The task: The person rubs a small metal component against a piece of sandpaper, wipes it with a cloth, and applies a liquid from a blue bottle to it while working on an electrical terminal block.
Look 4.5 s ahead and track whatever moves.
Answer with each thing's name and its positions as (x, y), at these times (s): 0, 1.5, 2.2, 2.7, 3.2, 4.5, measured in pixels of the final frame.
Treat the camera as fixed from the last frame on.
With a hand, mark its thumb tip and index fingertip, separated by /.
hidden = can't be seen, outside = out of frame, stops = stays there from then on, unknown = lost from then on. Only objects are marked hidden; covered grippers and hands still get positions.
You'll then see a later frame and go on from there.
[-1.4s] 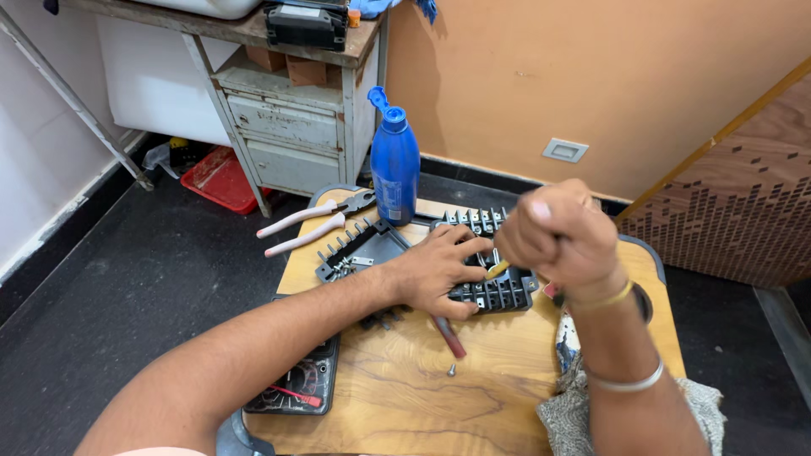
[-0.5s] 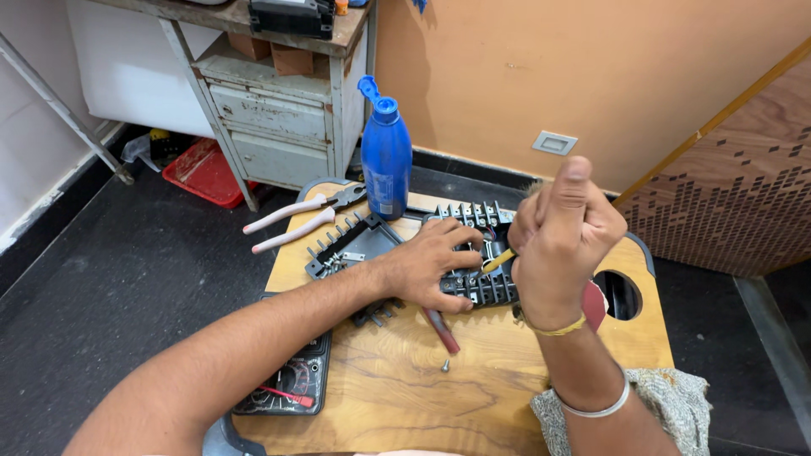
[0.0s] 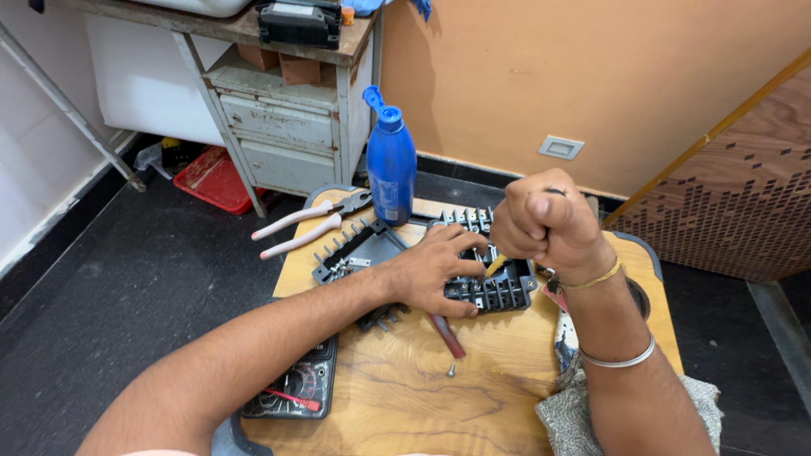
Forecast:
green-handled screwdriver with yellow shaft: (501, 260) (594, 221) (631, 230) (508, 210) (504, 201) (515, 157)
left hand: (470, 316)/(478, 280) (469, 313)/(480, 281) (547, 273)/(554, 261) (455, 162)/(490, 178) (506, 176)/(512, 214) (515, 133)/(534, 158)
right hand: (539, 194)/(543, 232) (723, 134)/(679, 182) (779, 186)/(737, 225) (545, 222)/(534, 194) (507, 243)/(492, 250) (526, 197)/(525, 206)

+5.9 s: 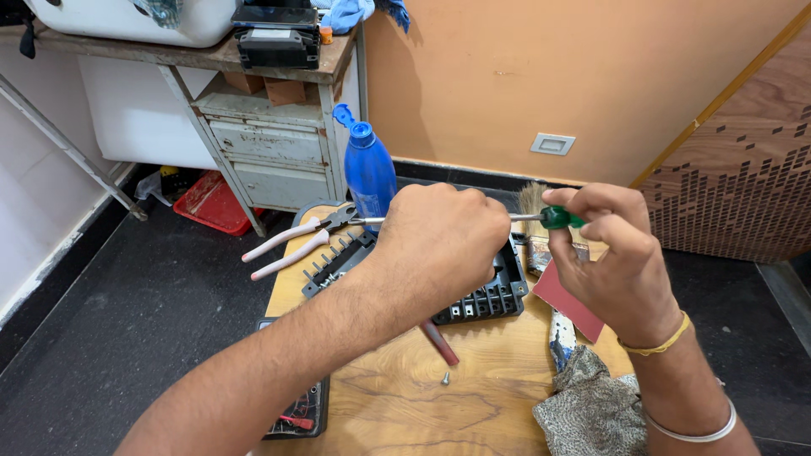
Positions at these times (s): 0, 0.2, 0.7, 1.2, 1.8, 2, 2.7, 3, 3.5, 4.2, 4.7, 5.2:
green-handled screwdriver with yellow shaft: (532, 218) (527, 227) (540, 237) (552, 237) (545, 260) (544, 260) (569, 256) (531, 257) (502, 264) (480, 273) (480, 269) (495, 265)
black terminal block: (488, 289) (488, 289) (488, 289) (488, 289) (488, 289) (488, 289) (472, 268) (467, 269) stops
left hand: (470, 255)/(469, 241) (479, 252)/(480, 247) (502, 253)/(505, 239) (431, 205)/(440, 201) (445, 250)/(455, 237) (450, 252)/(459, 240) (464, 338)/(468, 285) (461, 326)/(453, 290) (462, 328)/(455, 289) (463, 329)/(453, 293) stops
right hand: (550, 223)/(587, 219) (528, 239)/(575, 259) (530, 257)/(579, 238) (545, 253)/(594, 245) (537, 274)/(583, 268) (537, 272)/(585, 262) (686, 193)/(642, 228) (623, 192)/(589, 225) (639, 181)/(563, 238) (526, 217)/(546, 250) (514, 183)/(515, 228) (544, 182)/(541, 226)

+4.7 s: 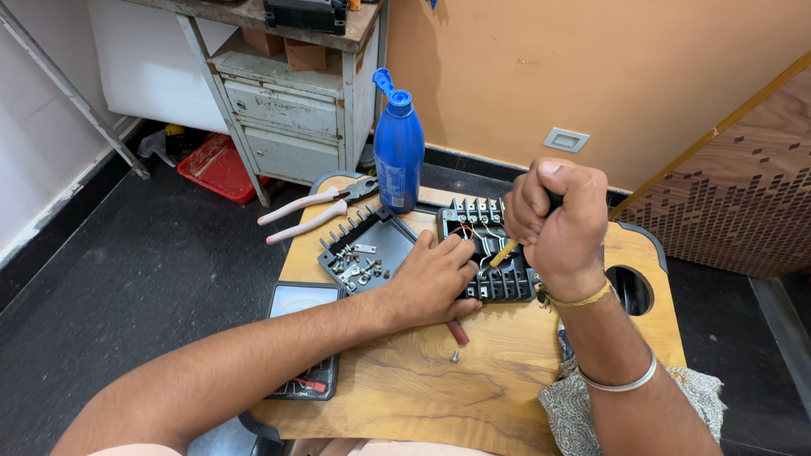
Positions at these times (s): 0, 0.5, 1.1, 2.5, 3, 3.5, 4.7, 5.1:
green-handled screwdriver with yellow shaft: (509, 248) (522, 246) (535, 234) (502, 247) (499, 247) (499, 262) (571, 229) (719, 240)
left hand: (476, 311)/(467, 273) (476, 309)/(466, 278) (457, 302)/(475, 259) (457, 305)/(456, 269) (458, 305)/(449, 277) (469, 313)/(458, 289) (461, 309)/(455, 282) (442, 296)/(449, 267)
right hand: (553, 164)/(549, 210) (583, 166)/(574, 210) (633, 147)/(615, 207) (561, 163)/(547, 210) (575, 150)/(544, 198) (542, 185)/(561, 222) (667, 144)/(651, 187) (747, 234)/(804, 210)

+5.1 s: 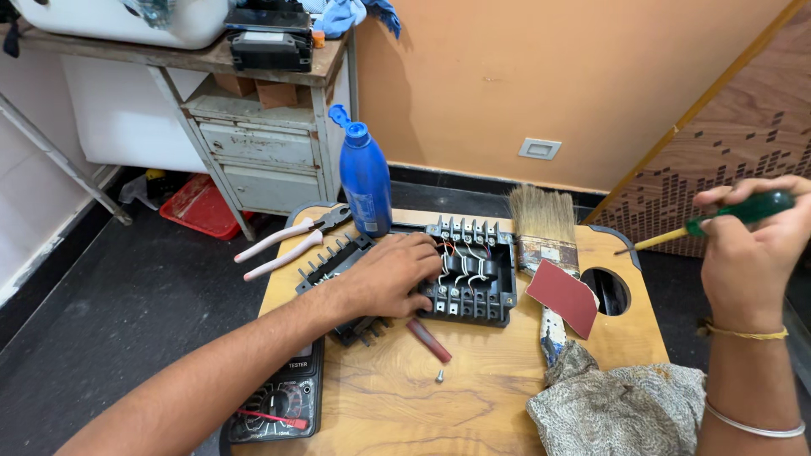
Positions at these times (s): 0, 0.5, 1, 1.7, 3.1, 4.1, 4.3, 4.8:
green-handled screwdriver with yellow shaft: (687, 231) (643, 264) (623, 275) (619, 281) stops
flat piece of red sandpaper: (563, 296) (563, 296) (563, 296) (563, 296) (570, 267) (550, 267) stops
left hand: (426, 308)/(430, 279) (424, 299)/(433, 277) (422, 309)/(435, 282) (421, 314)/(433, 281) (335, 270)/(341, 266) (348, 301)/(356, 280) (357, 271)/(349, 264) (362, 285)/(363, 266)
right hand: (711, 223)/(760, 197) (624, 270)/(658, 278) (607, 295)/(629, 312) (617, 319)/(644, 318) (576, 297)/(601, 264) (526, 355)/(530, 330) (500, 378)/(504, 358) (496, 381)/(499, 364)

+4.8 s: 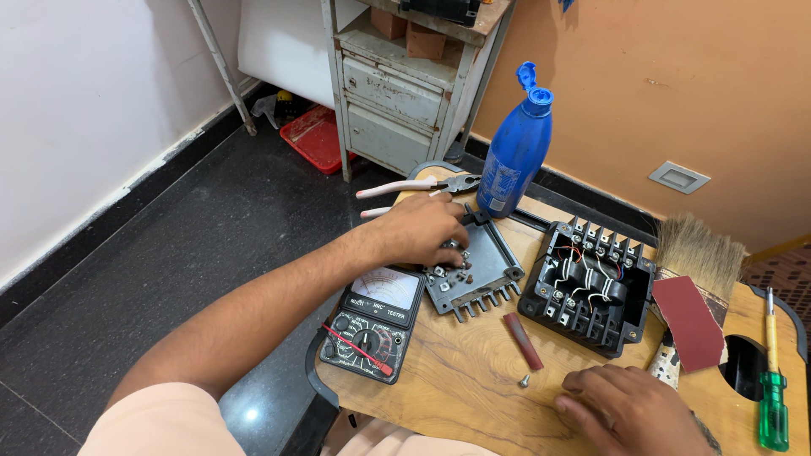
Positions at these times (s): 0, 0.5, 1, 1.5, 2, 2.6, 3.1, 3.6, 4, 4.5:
rolled strip of red sandpaper: (522, 342) (522, 342) (523, 334) (619, 343) (684, 374) (683, 375) (685, 371) (686, 368) (669, 378) (670, 390)
small flat metal plate with holes: hidden hidden hidden (500, 330) (509, 332) (522, 335) stops
left hand: (458, 264)/(463, 247) (449, 257)/(446, 246) (464, 239)/(460, 232) (488, 333)/(485, 326) (636, 384)/(621, 359) (632, 379)/(621, 365) (615, 391)/(607, 384) (631, 382)/(625, 379) (621, 388)/(619, 384) (615, 403)/(607, 391)
right hand: (565, 408)/(573, 391) (550, 378)/(559, 369) (522, 351)/(533, 343) (608, 360)/(627, 345) (676, 391)/(692, 369) (652, 447)/(670, 418) (652, 387)/(675, 376) (758, 410)/(784, 427) (684, 365)/(707, 379) (700, 377)/(726, 394)

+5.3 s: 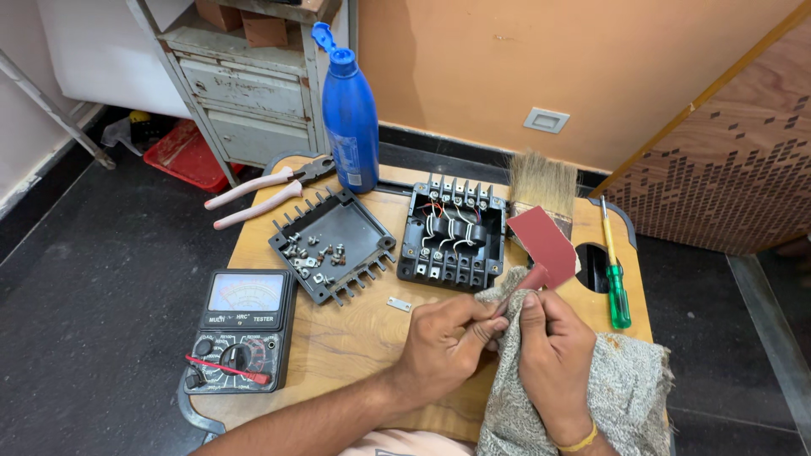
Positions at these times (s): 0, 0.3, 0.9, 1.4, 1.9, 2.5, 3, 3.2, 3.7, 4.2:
rolled strip of red sandpaper: (523, 289) (497, 267) (517, 286) (474, 235) (440, 235) (494, 276) (473, 274) (479, 274) (478, 276) (487, 275)
grey patterned cloth: (596, 386) (605, 384) (600, 387) (587, 368) (588, 385) stops
small flat metal plate with holes: (399, 304) (399, 304) (399, 304) (399, 304) (399, 304) (435, 287) (467, 272) (479, 266) (441, 281) hidden
left hand: (499, 322)/(496, 321) (475, 291)/(479, 291) (494, 311)/(496, 307) (445, 263)/(446, 263) (403, 260)/(407, 253) (429, 321)/(422, 309) (472, 290)/(484, 262) (474, 290)/(472, 270) (475, 295)/(467, 281) (475, 282)/(473, 274)
right hand: (525, 296)/(508, 310) (530, 301)/(511, 307) (514, 303)/(502, 306) (536, 383)/(532, 358) (463, 291)/(462, 259) (502, 283)/(489, 277) (486, 289)/(476, 274) (492, 278)/(494, 267) (499, 283)/(498, 277) (514, 273)/(516, 258)

